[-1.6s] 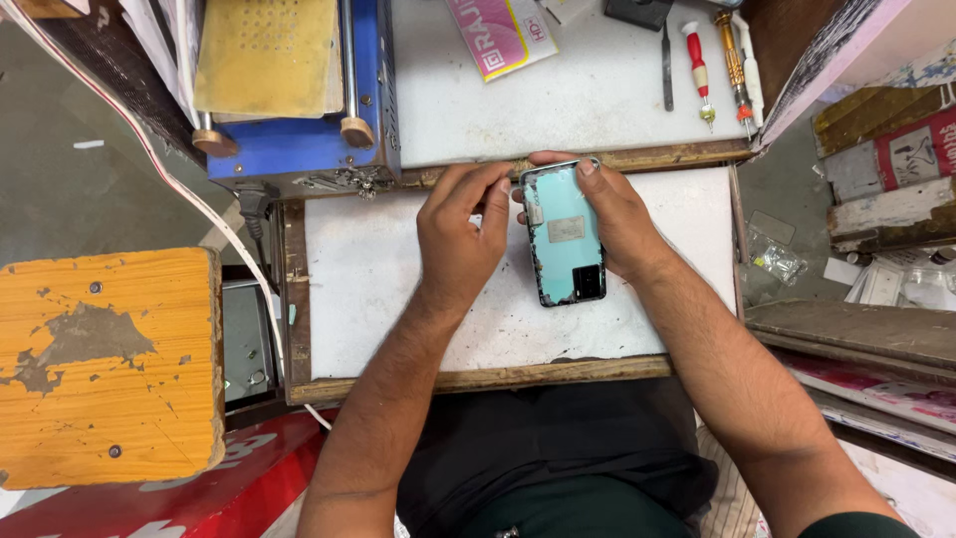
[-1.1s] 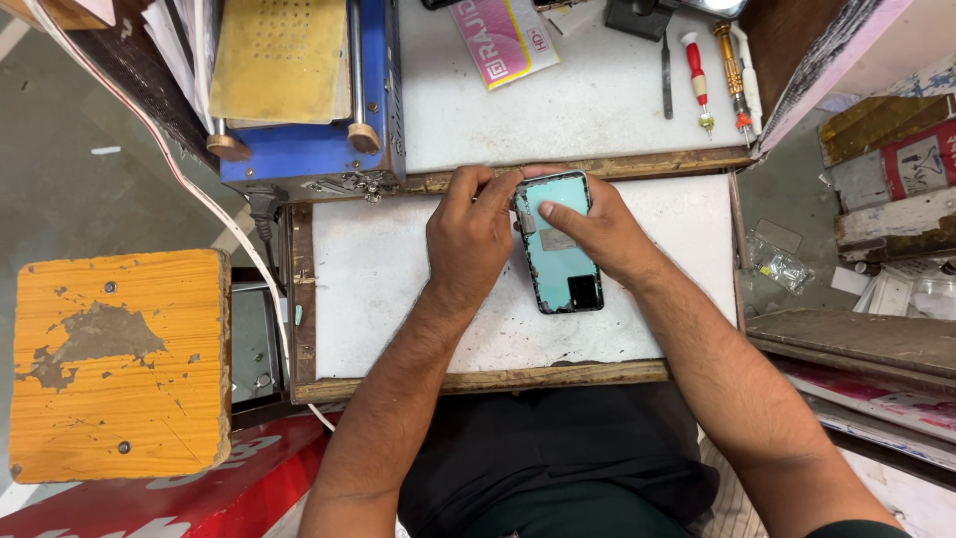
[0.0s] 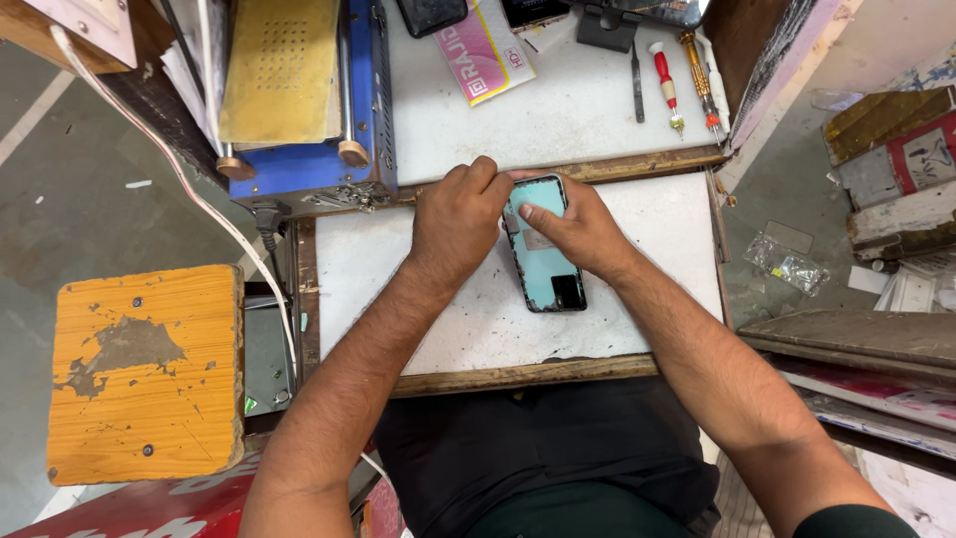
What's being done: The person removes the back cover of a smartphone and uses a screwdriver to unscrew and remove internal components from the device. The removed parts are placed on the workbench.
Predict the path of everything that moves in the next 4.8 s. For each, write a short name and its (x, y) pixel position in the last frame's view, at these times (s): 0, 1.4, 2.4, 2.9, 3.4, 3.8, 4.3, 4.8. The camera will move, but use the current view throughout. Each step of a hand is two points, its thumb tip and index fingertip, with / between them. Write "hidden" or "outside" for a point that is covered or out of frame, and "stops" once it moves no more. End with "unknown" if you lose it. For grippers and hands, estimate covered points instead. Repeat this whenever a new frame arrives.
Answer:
smartphone body: (544, 244) (542, 250) (547, 243) (551, 235) (552, 235) (550, 238) (547, 241) (505, 204)
teal and grey phone back cover: (544, 244) (542, 250) (547, 243) (551, 235) (552, 235) (550, 238) (548, 241) (513, 195)
left hand: (492, 191)/(500, 186) (486, 204)/(489, 200) (500, 196)/(502, 189) (500, 187)/(511, 179) (503, 189)/(511, 185) (507, 195)/(504, 199) (505, 214)/(498, 209) (488, 186)/(478, 178)
right hand: (519, 207)/(510, 178) (510, 215)/(502, 183) (527, 206)/(508, 172) (536, 195)/(520, 161) (536, 196)/(523, 164) (537, 201)/(520, 169) (518, 210)/(541, 143) (483, 199)/(503, 142)

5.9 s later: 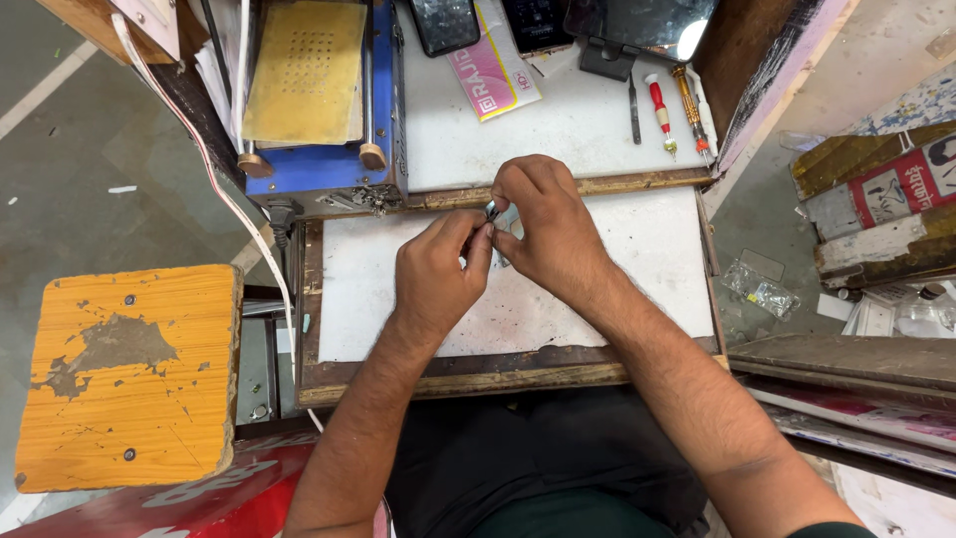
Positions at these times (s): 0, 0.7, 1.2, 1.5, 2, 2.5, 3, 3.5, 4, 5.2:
smartphone body: (497, 224) (514, 232) (509, 212) (508, 209) (510, 210) (506, 210) (507, 213) (484, 218) (477, 223) (487, 234)
teal and grey phone back cover: (506, 224) (523, 226) (521, 216) (521, 210) (524, 211) (524, 218) (526, 221) (508, 224) (497, 223) (539, 211)
left hand: (488, 226)/(483, 221) (473, 264)/(467, 261) (516, 318)/(515, 302) (522, 321)/(519, 316) (512, 348)/(509, 345) (449, 278)/(452, 275) (460, 221)/(428, 185) (494, 255)/(480, 171) (487, 256)/(473, 174) (497, 258)/(469, 183)
right hand: (495, 232)/(501, 205) (493, 237)/(514, 223) (509, 224)/(495, 165) (510, 222)/(508, 149) (519, 218)/(500, 154) (518, 222)/(518, 169) (523, 225)/(517, 179) (506, 223)/(489, 183) (512, 223)/(497, 170) (547, 213)/(517, 192)

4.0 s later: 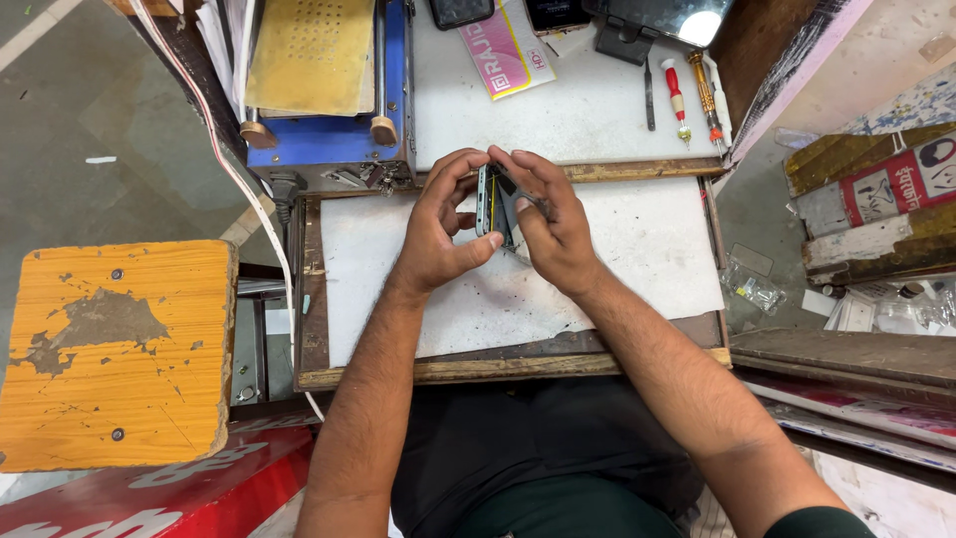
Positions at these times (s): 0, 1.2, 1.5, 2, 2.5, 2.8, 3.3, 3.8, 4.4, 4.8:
smartphone body: (488, 205) (499, 216) (512, 210) (502, 222) (505, 225) (505, 223) (524, 246) (540, 283) (531, 251) (548, 178)
teal and grey phone back cover: (509, 206) (550, 195) (572, 182) (554, 179) (605, 174) (624, 176) (653, 194) (606, 181) (619, 260) (565, 250)
left hand: (498, 239)/(486, 154) (508, 242)/(481, 163) (504, 235)/(480, 157) (480, 246)/(464, 171) (472, 244)/(457, 178) (468, 244)/(455, 181) (481, 264)/(483, 207) (498, 287)/(512, 241) (489, 275)/(481, 217) (480, 186)/(477, 139)
right hand: (524, 206)/(512, 151) (560, 197)/(528, 175) (590, 176)/(566, 152) (540, 206)/(526, 212) (592, 183)/(577, 158) (628, 175)/(604, 152) (660, 181)/(633, 170) (603, 173)/(600, 157) (577, 174)/(564, 157) (579, 177)/(554, 167)

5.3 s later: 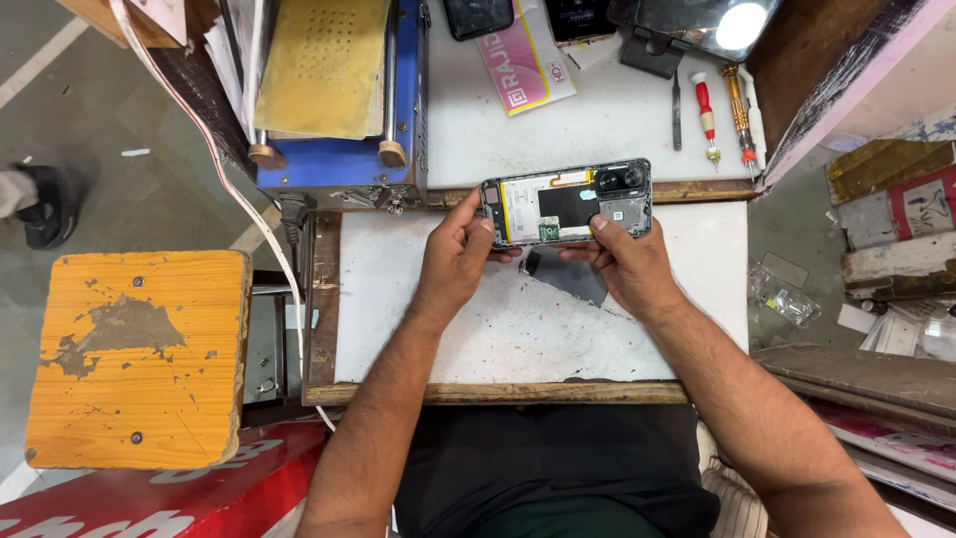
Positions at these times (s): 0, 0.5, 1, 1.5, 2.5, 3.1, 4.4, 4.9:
smartphone body: (566, 205) (568, 205) (574, 209) (608, 180) (556, 219) (559, 220) (596, 225) (604, 222)
left hand: (491, 217)/(493, 176) (489, 215)/(506, 198) (498, 218)/(488, 224) (542, 280)/(534, 288) (468, 207)/(477, 214) (467, 204)/(482, 217) (528, 247)/(525, 262) (526, 255)/(537, 253)
right hand: (597, 216)/(578, 204) (600, 216)/(584, 210) (599, 229)/(588, 222) (640, 195)/(632, 172) (589, 232)/(572, 220) (591, 229)/(576, 222) (579, 239)/(564, 210) (588, 237)/(573, 202)

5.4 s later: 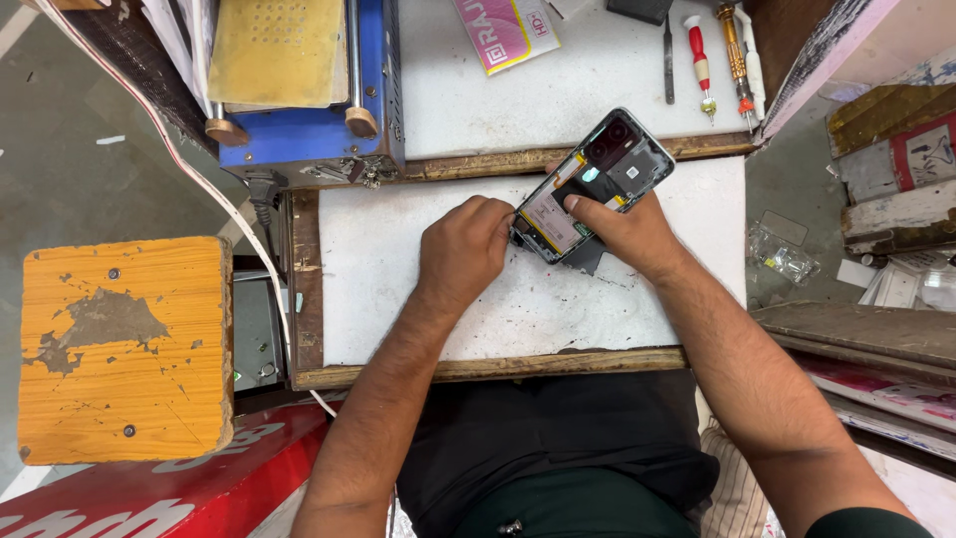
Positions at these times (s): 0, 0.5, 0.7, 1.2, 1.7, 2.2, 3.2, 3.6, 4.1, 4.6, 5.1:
smartphone body: (592, 185) (602, 174) (617, 165) (592, 190) (605, 172) (601, 180) (585, 198) (581, 201) (508, 148) (478, 285) (491, 293)
teal and grey phone back cover: (587, 257) (587, 257) (587, 257) (587, 257) (587, 257) (587, 257) (587, 257) (587, 257) (587, 257) (564, 236) (556, 241)
left hand: (514, 219)/(509, 213) (496, 229)/(495, 229) (495, 219)/(491, 230) (510, 219)/(503, 211) (509, 229)/(508, 225) (515, 221)/(517, 209) (525, 212)/(514, 241) (533, 229)/(537, 234) (492, 198)/(492, 187) (441, 263)/(454, 257) (458, 261)/(456, 270)
right hand: (569, 205)/(560, 171) (578, 191)/(571, 154) (600, 178)/(588, 143) (566, 211)/(560, 176) (583, 185)/(574, 149) (583, 194)/(567, 161) (566, 215)/(545, 184) (560, 212)/(542, 180) (561, 220)/(541, 162) (558, 247)/(541, 187) (644, 182)/(640, 166)

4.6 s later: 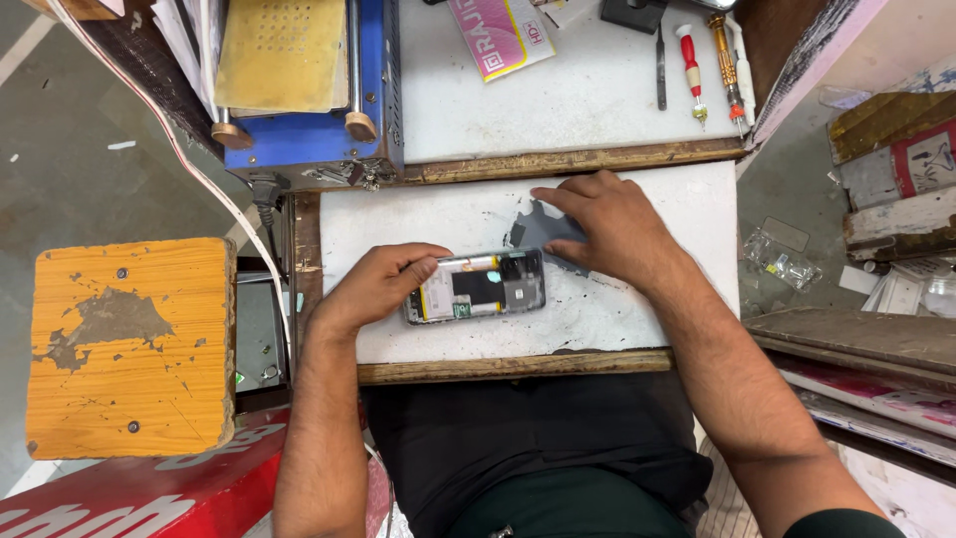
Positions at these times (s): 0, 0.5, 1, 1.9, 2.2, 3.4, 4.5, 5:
smartphone body: (475, 287) (488, 295) (543, 314) (539, 286) (539, 286) (549, 271) (536, 274) (536, 274)
teal and grey phone back cover: (554, 236) (549, 243) (549, 243) (549, 243) (542, 236) (516, 196) stops
red and white screwdriver: (692, 73) (692, 73) (692, 73) (692, 73) (692, 73) (692, 73) (475, 189) (443, 239)
white work mat: (527, 265) (521, 268) (497, 271) stops
left hand: (439, 264)/(452, 259) (455, 262)/(454, 271) (514, 275)/(498, 278) (500, 253)/(509, 201) (512, 245)/(511, 210) (534, 306)/(540, 243) (496, 201)/(504, 183) (464, 239)/(438, 211)
right hand: (554, 249)/(537, 191) (638, 186)/(635, 170) (602, 207)/(601, 188) (608, 216)/(604, 197) (614, 218)/(606, 201) (668, 178)/(662, 172) (524, 234)/(519, 202) (541, 220)/(534, 209)

